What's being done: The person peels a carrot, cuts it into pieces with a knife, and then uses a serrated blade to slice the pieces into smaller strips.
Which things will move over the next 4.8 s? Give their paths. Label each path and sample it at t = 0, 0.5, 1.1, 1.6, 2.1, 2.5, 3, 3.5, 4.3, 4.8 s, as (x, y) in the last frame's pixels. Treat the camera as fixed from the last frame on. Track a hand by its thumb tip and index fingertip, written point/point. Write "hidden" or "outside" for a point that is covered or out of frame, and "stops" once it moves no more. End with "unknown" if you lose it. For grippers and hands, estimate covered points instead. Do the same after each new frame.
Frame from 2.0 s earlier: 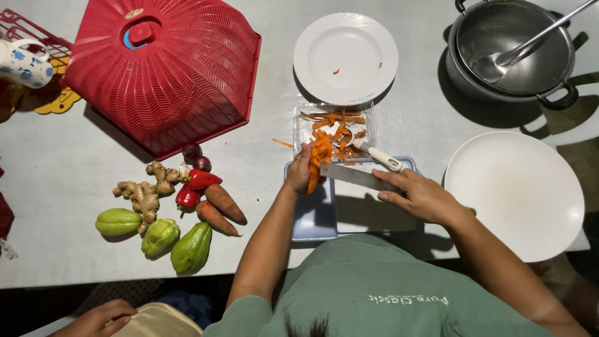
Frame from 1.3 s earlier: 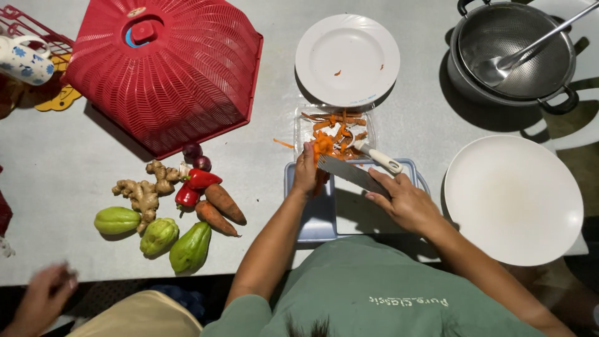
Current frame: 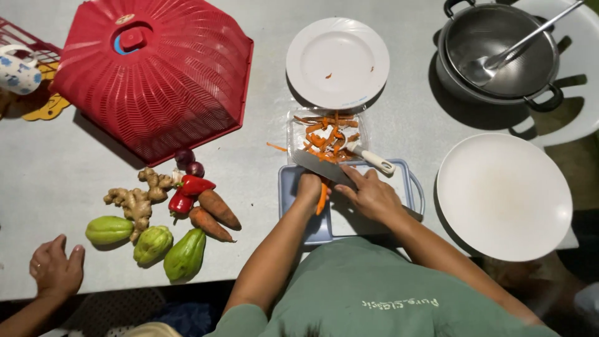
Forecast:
peeled orange carrot: (324, 189) (319, 177) (300, 165) (311, 177) (309, 164) (309, 168) (319, 164) (314, 166) stops
crinkle-cut knife with dark handle: (348, 180) (358, 166) (380, 177) (388, 183) (374, 189) (373, 178) (393, 178) (365, 175) (379, 185) (361, 183)
left hand: (316, 169)/(328, 175) (306, 155)/(327, 163) (285, 155)/(307, 151) (305, 162)/(320, 166) (295, 151)/(310, 148) (290, 147)/(316, 150) (312, 152)/(324, 153) (296, 143)/(319, 149) (304, 147)/(321, 157) (292, 145)/(314, 145)
right hand: (337, 189)/(344, 166) (348, 164)/(338, 151) (374, 196)/(366, 169) (374, 196)/(369, 177) (363, 202)/(363, 174) (370, 187)/(365, 169) (378, 190)/(377, 170) (360, 181)/(357, 164) (367, 191)/(364, 178) (357, 188)/(354, 173)

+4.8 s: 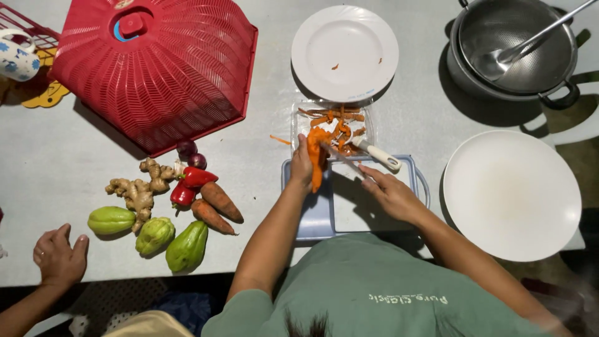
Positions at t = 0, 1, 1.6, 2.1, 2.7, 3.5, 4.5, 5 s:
peeled orange carrot: (316, 157) (317, 151) (320, 155) (326, 165) (325, 167) (314, 156) (314, 153) (316, 172)
crinkle-cut knife with dark handle: (368, 178) (379, 180) (399, 179) (406, 175) (407, 178) (392, 169) (386, 175) (381, 158)
left hand: (299, 136)/(321, 137) (305, 133)/(325, 136) (310, 138)/(326, 145) (324, 150)/(334, 156) (322, 147)/(334, 159) (301, 137)/(322, 148) (300, 130)/(322, 139) (302, 146)/(325, 157)
right hand: (364, 183)/(361, 168) (370, 193)/(372, 163) (389, 190)/(385, 169) (393, 187)/(387, 168) (385, 191)/(385, 169) (391, 176)/(380, 157) (369, 186)/(371, 155) (381, 162)/(377, 163)

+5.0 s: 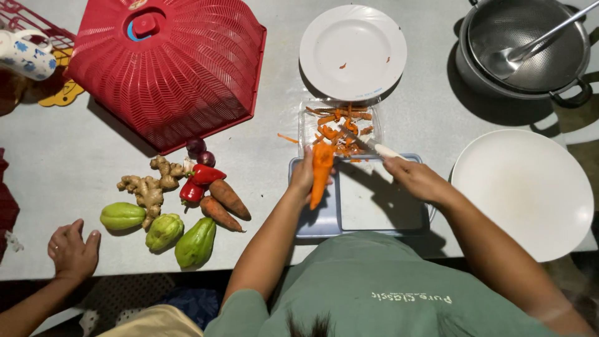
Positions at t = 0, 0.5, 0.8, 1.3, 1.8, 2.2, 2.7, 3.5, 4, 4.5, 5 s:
peeled orange carrot: (321, 172) (323, 191) (321, 199) stops
crinkle-cut knife with dark handle: (386, 158) (388, 176) (392, 170) (392, 165) (384, 179) (376, 185) (369, 195) stops
white vegetable peeler: (383, 151) (383, 151) (383, 151) (383, 151) (383, 151) (383, 151) (383, 151) (383, 151) (374, 144) (353, 136) (357, 155)
thick orange carrot: (229, 198) (229, 198) (229, 198) (229, 198) (229, 198) hidden hidden hidden (251, 183) (331, 144) (320, 118)
left hand: (307, 146)/(329, 158) (332, 191)/(321, 180) (341, 164)/(337, 151) (338, 140)/(342, 135) (324, 156)/(324, 139) (237, 166)/(225, 157) (234, 159)/(225, 151) (235, 194)/(205, 182) (262, 185)/(239, 171) (314, 120)/(326, 114) (296, 101)/(316, 94)
right hand: (385, 163)/(381, 164) (388, 170)/(382, 178) (389, 164)/(384, 168) (391, 160)/(386, 165) (377, 178)/(380, 184) (375, 185)/(376, 191) (366, 170)/(371, 163) (322, 180)/(325, 175) (378, 149)/(379, 138) (363, 150)/(362, 131) (366, 169)/(364, 152)

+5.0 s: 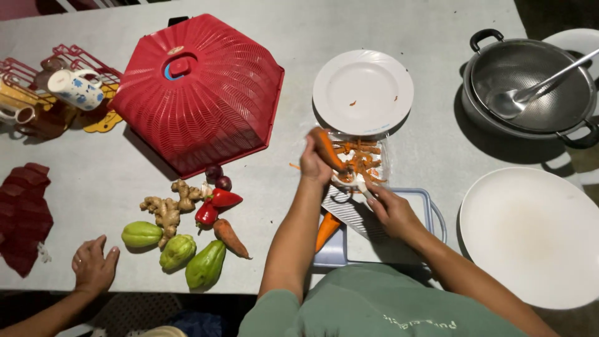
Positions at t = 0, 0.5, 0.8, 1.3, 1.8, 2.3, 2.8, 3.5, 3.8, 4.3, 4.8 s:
white vegetable peeler: (361, 186) (351, 161) (353, 188) (357, 162) (360, 188) (374, 161) (373, 195) (372, 162) (382, 190) (374, 162) (373, 187)
thick orange carrot: (328, 151) (337, 174) (330, 159) (326, 163) (327, 159) (339, 167) (332, 164) (349, 171) (335, 161) (345, 175) (334, 164)
left hand: (306, 135)/(325, 129) (321, 145)/(339, 141) (309, 143)/(331, 140) (304, 144)/(327, 138) (304, 145)/(326, 142) (321, 144)/(339, 144) (308, 149)/(324, 144) (326, 143)/(344, 141) (311, 147)/(329, 142) (322, 149)/(343, 148) (313, 150)/(332, 147)
right hand: (370, 201)/(369, 184) (357, 178)/(358, 158) (359, 202)/(361, 184) (369, 172)/(361, 163) (366, 201)/(364, 184) (384, 169)/(375, 162) (383, 207)/(377, 191) (376, 175)/(373, 162) (385, 202)/(382, 184) (381, 171)/(373, 160) (379, 199)/(376, 182)

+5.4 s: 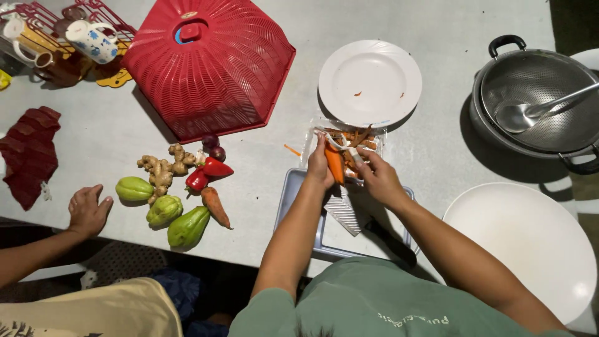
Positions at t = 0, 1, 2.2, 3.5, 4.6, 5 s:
white vegetable peeler: (353, 153) (351, 157) (351, 154) (359, 172) (353, 157) (344, 174)
thick orange carrot: (334, 162) (333, 167) (336, 166) (318, 154) (325, 163) (328, 159)
left hand: (319, 134)/(338, 133) (319, 136)/(333, 133) (322, 138)/(338, 137) (301, 129)/(319, 134) (311, 137)/(330, 138) (312, 140)/(332, 139)
right hand: (357, 161)/(356, 148) (356, 171)/(357, 156) (355, 167)/(358, 151) (367, 181)/(362, 171) (361, 168)/(359, 156) (350, 186)/(351, 169)

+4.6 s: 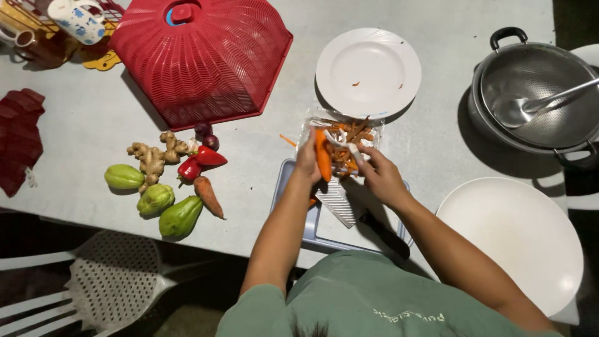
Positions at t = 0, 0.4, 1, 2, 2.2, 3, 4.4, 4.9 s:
white vegetable peeler: (352, 149) (342, 166) (346, 165) (349, 161) (348, 161) (366, 149) (346, 152) (347, 152)
thick orange carrot: (323, 154) (325, 150) (321, 143) (315, 174) (313, 177) (305, 173) (314, 167) (316, 167)
left hand: (309, 128)/(328, 129) (310, 130)/(330, 130) (299, 127)/(320, 126) (321, 149)/(329, 164) (318, 152)/(331, 170) (303, 150)/(320, 160) (313, 142)/(327, 154) (315, 141)/(329, 156)
right hand: (359, 161)/(357, 148) (347, 179)/(349, 161) (353, 181)/(353, 165) (357, 164)/(356, 153) (357, 165)/(353, 154) (373, 150)/(378, 144) (352, 153)/(354, 147) (353, 153)/(356, 145)

